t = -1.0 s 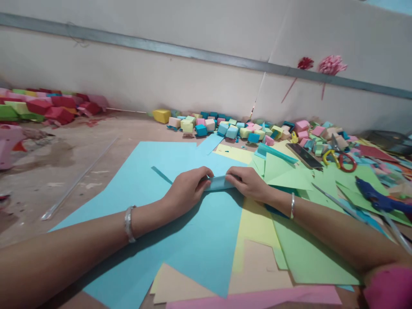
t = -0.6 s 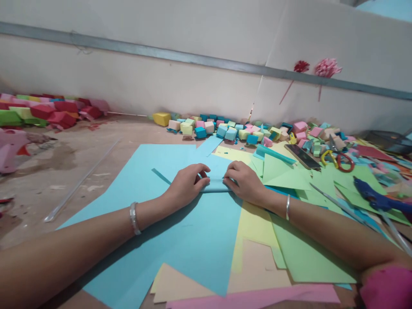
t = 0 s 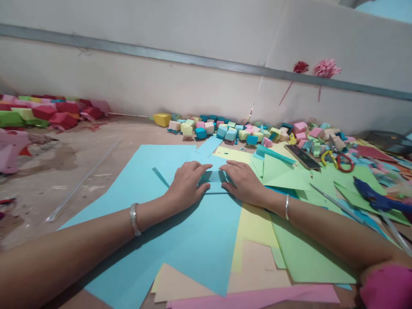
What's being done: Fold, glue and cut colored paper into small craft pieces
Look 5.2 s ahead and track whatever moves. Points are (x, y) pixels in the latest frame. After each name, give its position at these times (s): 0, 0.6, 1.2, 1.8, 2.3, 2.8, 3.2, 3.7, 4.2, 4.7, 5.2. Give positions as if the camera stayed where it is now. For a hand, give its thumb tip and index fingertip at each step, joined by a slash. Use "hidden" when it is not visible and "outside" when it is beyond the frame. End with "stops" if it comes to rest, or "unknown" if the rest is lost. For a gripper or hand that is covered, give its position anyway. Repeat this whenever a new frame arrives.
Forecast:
small folded blue paper: (215, 181) (217, 172) (223, 168) (222, 171) (224, 173) (222, 173) (219, 169) (219, 169) (224, 175) (219, 173) (222, 178)
left hand: (208, 183)/(212, 167) (211, 173)/(212, 159) (221, 170)/(211, 164) (220, 177)/(214, 174) (210, 175)/(216, 167) (215, 173)/(210, 166) (215, 169)/(207, 161) (213, 168)/(203, 156) (219, 180)/(213, 179) (217, 176)/(209, 178) (229, 189)/(228, 173)
right hand: (224, 183)/(219, 170) (225, 180)/(224, 157) (228, 172)/(234, 169) (232, 176)/(229, 171) (233, 173)/(229, 169) (239, 176)/(230, 174) (232, 169)/(226, 163) (225, 179)/(224, 176) (225, 179)/(222, 179) (227, 175)/(225, 177) (223, 180)/(223, 181)

